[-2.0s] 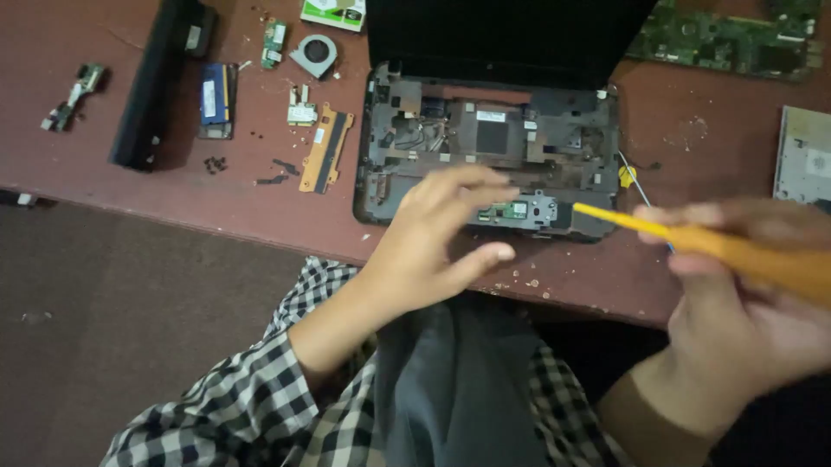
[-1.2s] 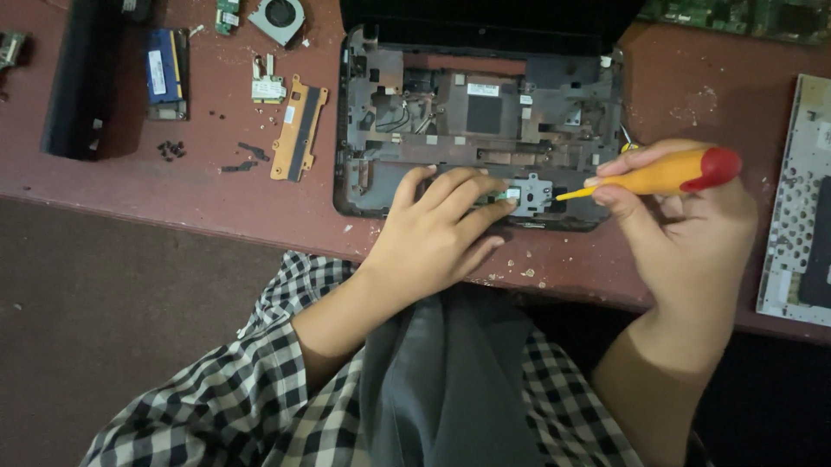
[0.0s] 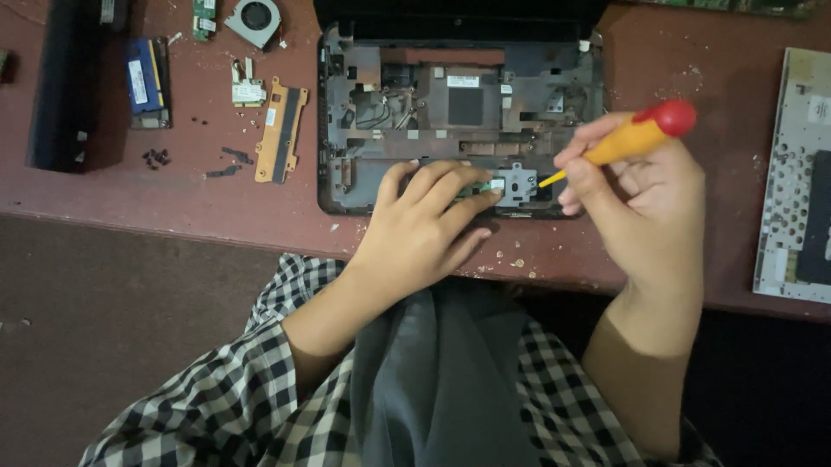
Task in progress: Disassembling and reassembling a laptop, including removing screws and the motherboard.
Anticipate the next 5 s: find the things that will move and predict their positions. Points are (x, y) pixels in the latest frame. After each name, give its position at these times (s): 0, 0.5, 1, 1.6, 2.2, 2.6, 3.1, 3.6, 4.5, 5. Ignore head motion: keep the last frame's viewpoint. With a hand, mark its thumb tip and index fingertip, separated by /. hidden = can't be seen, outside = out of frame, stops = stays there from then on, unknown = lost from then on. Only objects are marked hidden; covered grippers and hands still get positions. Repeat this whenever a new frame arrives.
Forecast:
yellow screwdriver with red cap: (621, 145) (590, 149) (611, 157) (607, 148) (604, 160) (608, 164) (603, 152) (610, 153) (612, 148) (607, 155)
right hand: (570, 159)/(578, 140) (549, 168)/(564, 148) (572, 174)/(592, 152) (579, 169)/(584, 136) (563, 183)/(579, 138) (562, 169)/(599, 149) (573, 177)/(588, 131) (567, 175)/(577, 139) (581, 170)/(581, 126) (554, 171)/(577, 140)

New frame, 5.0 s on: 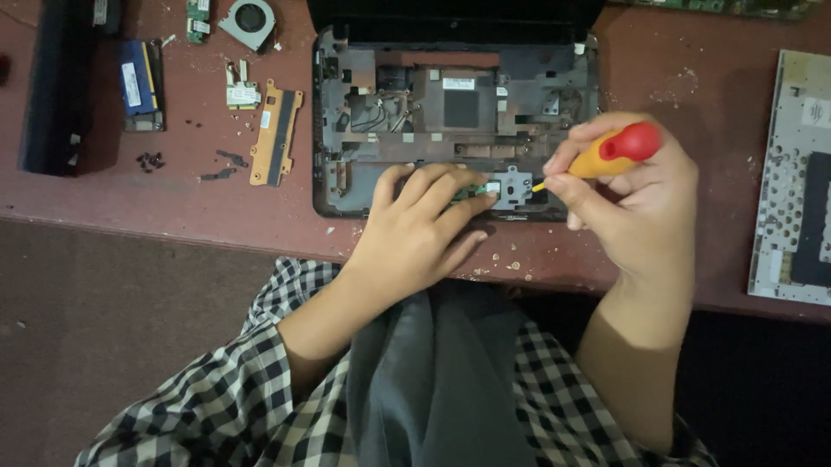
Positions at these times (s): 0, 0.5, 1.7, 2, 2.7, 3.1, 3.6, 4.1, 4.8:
yellow screwdriver with red cap: (602, 158) (601, 161) (594, 164) (605, 160) (573, 158) (638, 154) (709, 143) (709, 144) (710, 371)
left hand: (482, 230)/(485, 199) (482, 231)/(486, 198) (483, 229)/(485, 198) (483, 228)/(486, 198) (483, 229)/(486, 199) (481, 231)/(485, 201) (180, 115)/(209, 98) (189, 124)/(185, 128) (433, 256)/(430, 257)
right hand: (550, 174)/(572, 143) (544, 171)/(568, 143) (560, 182)/(595, 118) (547, 163)/(580, 103) (541, 182)/(563, 139) (589, 173)/(639, 116) (669, 146)/(741, 99) (666, 150)/(739, 102) (714, 390)/(698, 357)

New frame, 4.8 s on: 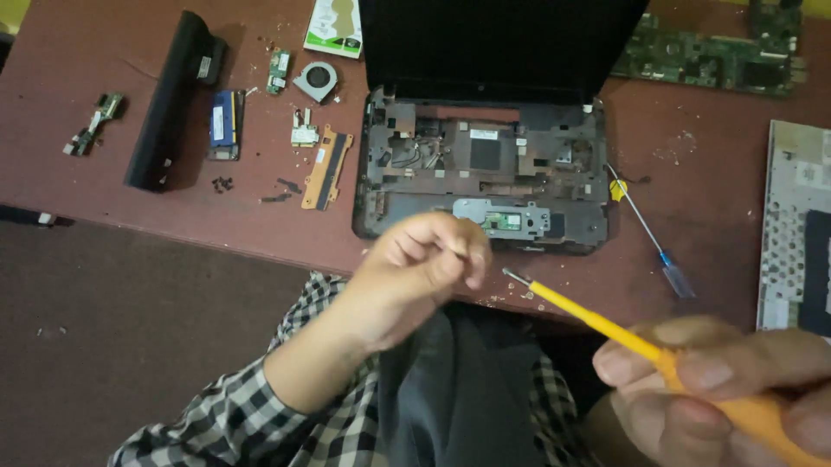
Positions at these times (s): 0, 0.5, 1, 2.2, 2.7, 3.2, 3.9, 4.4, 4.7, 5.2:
yellow screwdriver with red cap: (701, 380) (693, 379) (686, 370) (679, 362) (692, 264) (571, 181) (522, 155) (521, 160) (522, 163) (529, 157)
small black screw: (461, 256) (481, 276) (481, 277) (482, 263) (526, 222) (474, 193) (474, 195) (478, 196) stops
left hand: (459, 260)/(457, 259) (481, 279)/(481, 271) (483, 281)/(482, 275) (487, 265)/(490, 264) (460, 240)/(452, 198) (451, 236)/(436, 215) stops
right hand: (705, 398)/(689, 366) (684, 395)/(754, 403) (676, 381)/(750, 384) (647, 360)/(735, 342) (659, 273)/(713, 236) (535, 183)/(546, 171) (486, 173)/(498, 140) (502, 180)/(496, 152) (485, 182)/(513, 163) (507, 179)/(507, 147)

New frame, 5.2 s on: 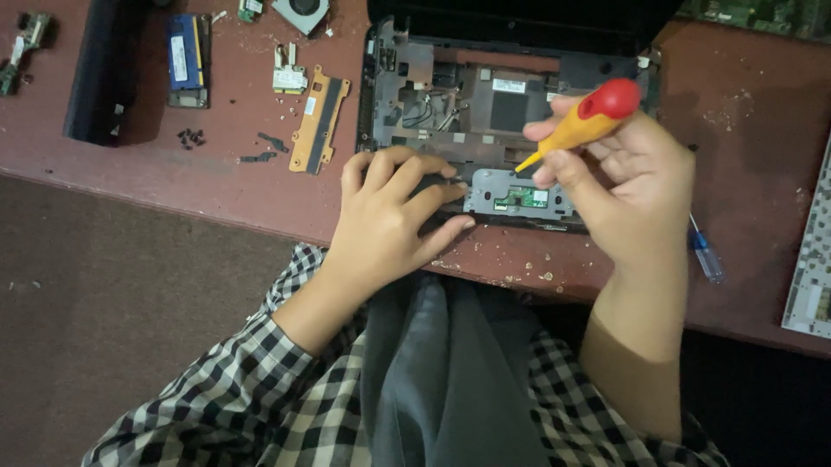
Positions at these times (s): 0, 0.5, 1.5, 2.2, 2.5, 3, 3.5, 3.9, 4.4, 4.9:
yellow screwdriver with red cap: (579, 126) (573, 121) (565, 130) (569, 124) (570, 134) (564, 137) (575, 131) (561, 134) (588, 118) (569, 123)
right hand: (547, 152)/(552, 112) (535, 151)/(552, 105) (536, 153)/(554, 113) (541, 149)/(555, 108) (526, 146)/(541, 122) (531, 162)/(558, 125) (547, 157)/(549, 123) (519, 151)/(534, 132) (552, 142)/(560, 107) (525, 143)/(538, 111)

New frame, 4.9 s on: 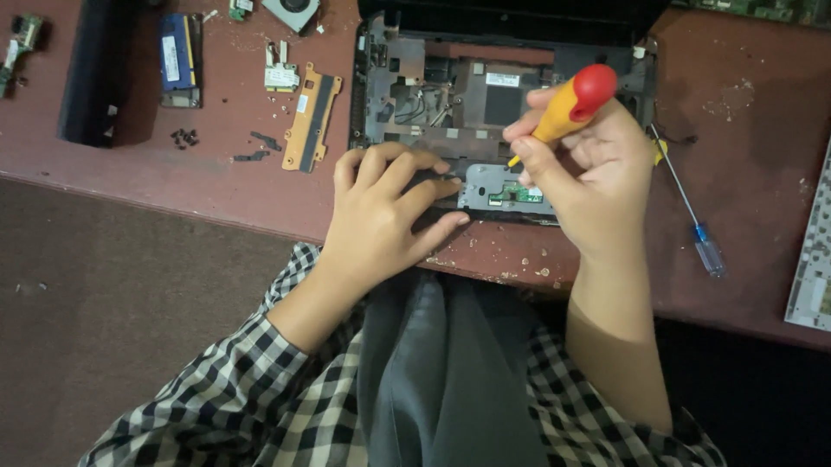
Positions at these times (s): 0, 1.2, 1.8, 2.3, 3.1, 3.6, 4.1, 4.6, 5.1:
yellow screwdriver with red cap: (562, 114) (566, 131) (556, 127) (565, 129) (544, 129) (539, 124) (783, 120) (805, 148) (820, 166)
left hand: (469, 213)/(448, 188) (470, 213)/(449, 187) (468, 213)/(447, 188) (469, 214)/(448, 187) (469, 214)/(450, 187) (470, 217)/(449, 191) (463, 226)/(454, 188) (209, 100)/(212, 94) (237, 111)/(230, 110)
right hand: (517, 136)/(530, 103) (522, 148)/(547, 119) (534, 157)/(535, 122) (516, 148)/(520, 135) (504, 154)/(546, 134) (499, 152)/(577, 147) (817, 124)/outside outside outside

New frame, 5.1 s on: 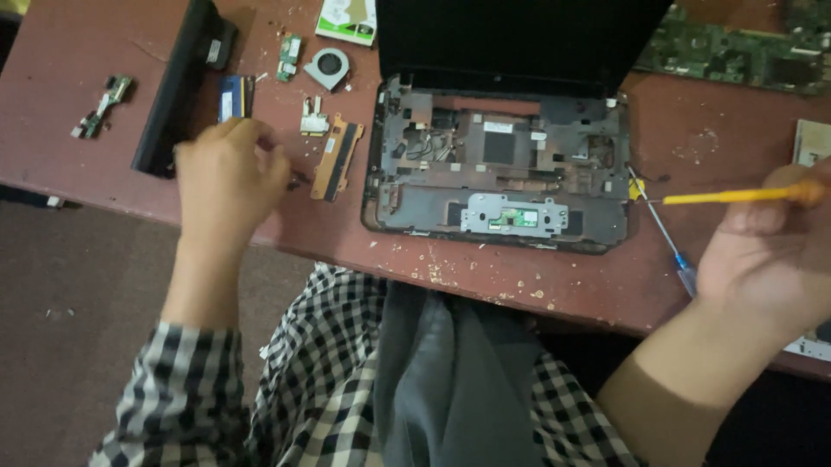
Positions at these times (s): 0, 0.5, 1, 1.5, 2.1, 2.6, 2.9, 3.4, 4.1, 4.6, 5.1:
yellow screwdriver with red cap: (766, 195) (662, 378) (640, 391) (636, 383) (617, 376) (622, 266) (597, 189) (521, 191) (508, 201) (522, 179) (488, 190)
small black screw: hidden (467, 260) (489, 273) (492, 273) (456, 233) (467, 191) (478, 206) (449, 206) (449, 209) (459, 209) (459, 211)
left hand: (278, 149)/(273, 148) (465, 268)/(468, 265) (485, 280)/(490, 271) (491, 280)/(495, 266) (462, 244)/(468, 247) (419, 237)/(415, 217) (448, 244)/(449, 222) (449, 239)/(447, 227) stops
right hand: (825, 201)/(823, 178) (683, 452)/(693, 416) (683, 463)/(672, 442) (711, 464)/(735, 445) (585, 376)/(670, 380) (585, 241)/(644, 238) (567, 186)/(635, 148) (492, 193)/(543, 171) (470, 210)/(495, 180) (474, 192)/(483, 182) (470, 206)/(471, 185)

